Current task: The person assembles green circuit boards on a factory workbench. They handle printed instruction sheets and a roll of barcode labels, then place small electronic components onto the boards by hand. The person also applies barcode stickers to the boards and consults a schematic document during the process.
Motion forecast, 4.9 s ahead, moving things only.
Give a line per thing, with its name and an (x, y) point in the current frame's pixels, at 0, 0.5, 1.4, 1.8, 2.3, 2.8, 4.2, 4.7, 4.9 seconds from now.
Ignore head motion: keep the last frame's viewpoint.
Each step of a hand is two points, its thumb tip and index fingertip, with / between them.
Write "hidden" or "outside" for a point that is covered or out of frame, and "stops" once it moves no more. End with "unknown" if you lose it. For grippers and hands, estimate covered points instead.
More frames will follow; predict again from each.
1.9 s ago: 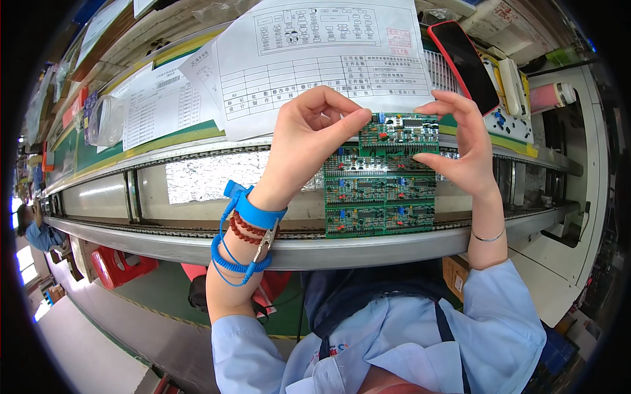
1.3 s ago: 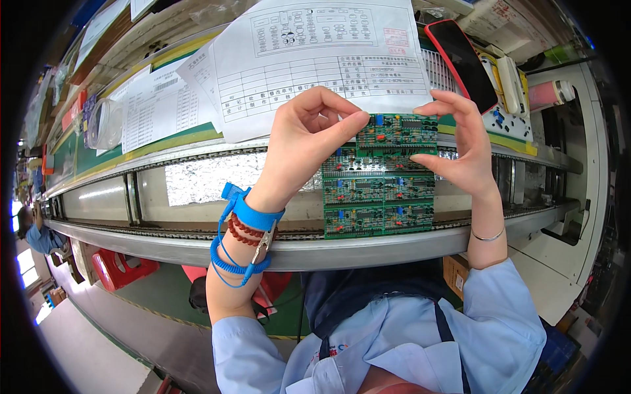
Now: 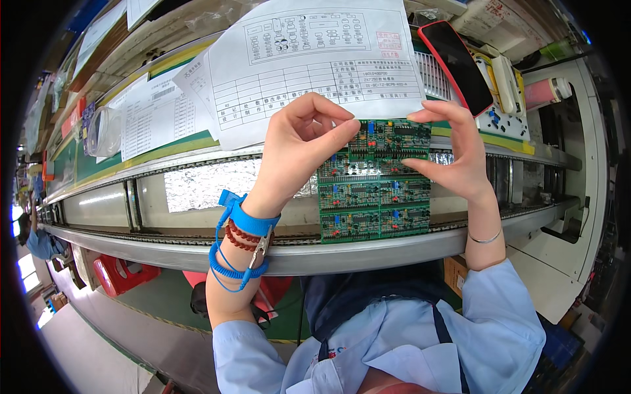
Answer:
small green circuit board: (389, 139) (388, 139) (387, 139) (387, 140) (387, 143) (387, 144) (372, 158) (364, 164) (369, 153)
left hand: (355, 127)/(347, 121) (354, 129)/(348, 123) (352, 126)/(346, 120) (353, 123)/(345, 120) (350, 123)/(346, 125) (353, 125)/(346, 127) (351, 152)/(355, 145) (344, 160)/(351, 154) (346, 145)/(347, 139)
right hand: (407, 163)/(420, 103) (406, 163)/(420, 105) (405, 165)/(417, 102) (404, 165)/(415, 102) (403, 168)/(415, 103) (404, 169)/(415, 104) (389, 178)/(385, 121) (384, 184)/(374, 133) (391, 175)/(388, 120)

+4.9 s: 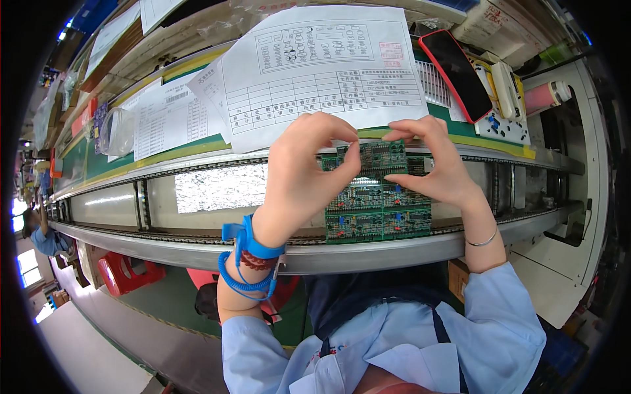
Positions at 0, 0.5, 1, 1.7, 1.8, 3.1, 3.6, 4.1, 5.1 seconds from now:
small green circuit board: (373, 158) (378, 155) (380, 153) (385, 151) stops
tiny yellow electronic component: hidden (347, 114) (347, 111) (347, 108) (347, 108) (351, 113) (355, 114) (357, 116) (362, 119)
left hand: (351, 150)/(352, 144) (345, 125)/(343, 120) (340, 124)/(342, 102) (340, 119)/(347, 97) (340, 119)/(347, 97) (347, 120)/(355, 102) (352, 125)/(358, 106) unknown
right hand: (394, 179)/(390, 125) (399, 176)/(400, 119) (401, 172)/(402, 117) (403, 171)/(407, 115) stops

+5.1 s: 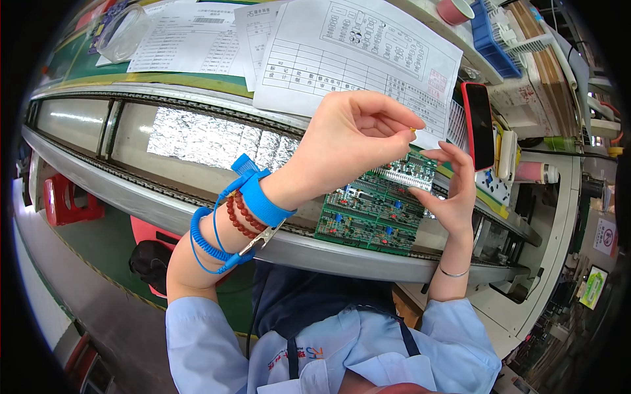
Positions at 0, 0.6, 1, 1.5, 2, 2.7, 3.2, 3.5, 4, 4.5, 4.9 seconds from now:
small green circuit board: (402, 167) (398, 167) (397, 166) (397, 166) (395, 169) (390, 174) (391, 176) (393, 176) (395, 170) (448, 136) (485, 168)
tiny yellow electronic component: (412, 130) (413, 136) (411, 146) (406, 139) hidden hidden hidden hidden hidden hidden hidden
left hand: (407, 139)/(417, 126) (404, 144)/(411, 130) (400, 153)/(406, 138) (396, 145)/(411, 131) (384, 148)/(394, 141) (385, 157)/(400, 139) (380, 157)/(399, 140) (383, 158)/(404, 142) (377, 122)/(394, 109) (340, 78)/(347, 60) (341, 76)/(345, 56)
right hand: (409, 190)/(438, 142) (405, 189)/(432, 143) (405, 190)/(431, 141) (403, 193)/(430, 144) (401, 196)/(425, 145) (399, 199)/(421, 148) (399, 201)/(419, 149) (399, 200)/(421, 149) (404, 196)/(432, 145) (442, 161)/(481, 125) (482, 186)/(504, 173)

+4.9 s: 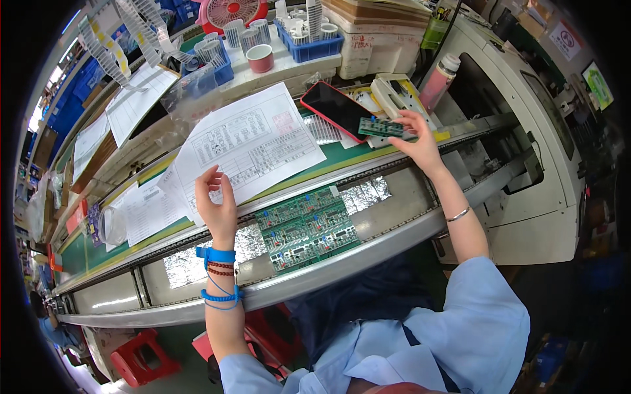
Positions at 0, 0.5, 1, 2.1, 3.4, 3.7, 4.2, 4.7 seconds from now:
small green circuit board: (381, 128) (415, 119) (411, 96) (403, 101) (408, 98) stops
printed schematic instruction sheets: (243, 150) (243, 150) (243, 150) (243, 150) (243, 150) (237, 149) (236, 139) (225, 138)
sheet of barcode labels: (323, 129) (323, 129) (323, 129) (323, 129) (323, 129) (323, 129) (309, 125) (346, 116)
left hand: (225, 178)/(217, 167) (216, 180)/(212, 169) (272, 170)/(274, 154) (245, 195)/(245, 180) (236, 210)/(237, 185) (211, 192)/(190, 176) (185, 169)/(170, 165) (170, 167)/(159, 164)
right hand: (390, 142)/(398, 114) (421, 132)/(433, 110) (411, 107)/(426, 92) (402, 112)/(417, 95) (328, 133)/(308, 125) (322, 126)/(306, 119) (325, 126)/(312, 119) (368, 98)/(362, 89)

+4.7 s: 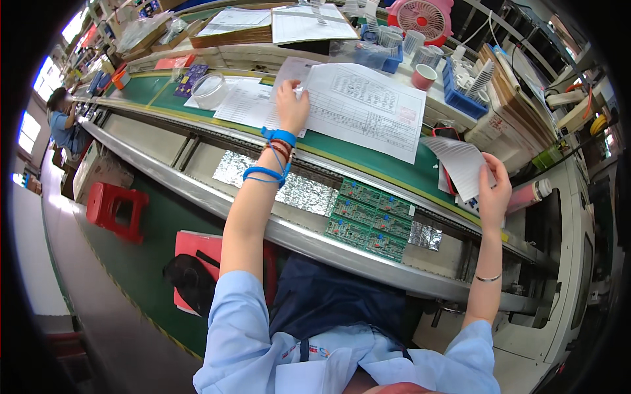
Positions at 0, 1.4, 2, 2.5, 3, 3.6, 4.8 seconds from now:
printed schematic instruction sheets: (357, 108) (356, 129) stops
sheet of barcode labels: (461, 165) (370, 281) (351, 294) (342, 287) (342, 283) (337, 290) (326, 278)
left hand: (301, 91)/(295, 81) (333, 290)/(337, 275) (332, 313)/(311, 240) (353, 289)/(360, 280) (347, 281)/(353, 274) (348, 291)/(347, 276) (365, 283)/(360, 280)
right hand: (483, 166)/(483, 156) (394, 298)/(397, 278) (392, 301)/(396, 292) (374, 298)/(378, 295) (380, 294)/(382, 290) (382, 296)/(384, 292) (373, 287)/(377, 288)

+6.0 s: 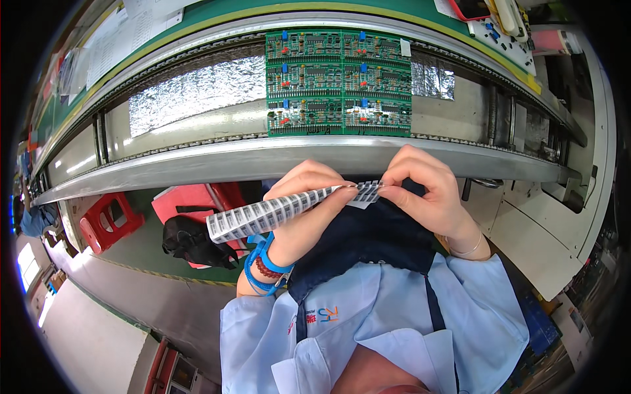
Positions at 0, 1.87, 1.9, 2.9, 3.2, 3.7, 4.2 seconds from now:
sheet of barcode labels: (291, 209) (275, 224) (275, 224) (268, 225) (264, 226) (253, 223) (231, 155)
small barcode sticker: hidden hidden hidden hidden (405, 54) (385, 42) (387, 43)
left hand: (351, 193)/(344, 188) (337, 197)/(333, 192) (337, 197)/(333, 192) (333, 201)/(327, 193) (328, 200)/(323, 194) (315, 197)/(310, 193) (279, 154)/(255, 112)
right hand: (381, 194)/(385, 187) (398, 113)/(409, 91) (397, 112)/(408, 91) (392, 76)/(407, 61) (400, 66)/(412, 53) (390, 47)/(400, 45) (441, 72)/(451, 61)

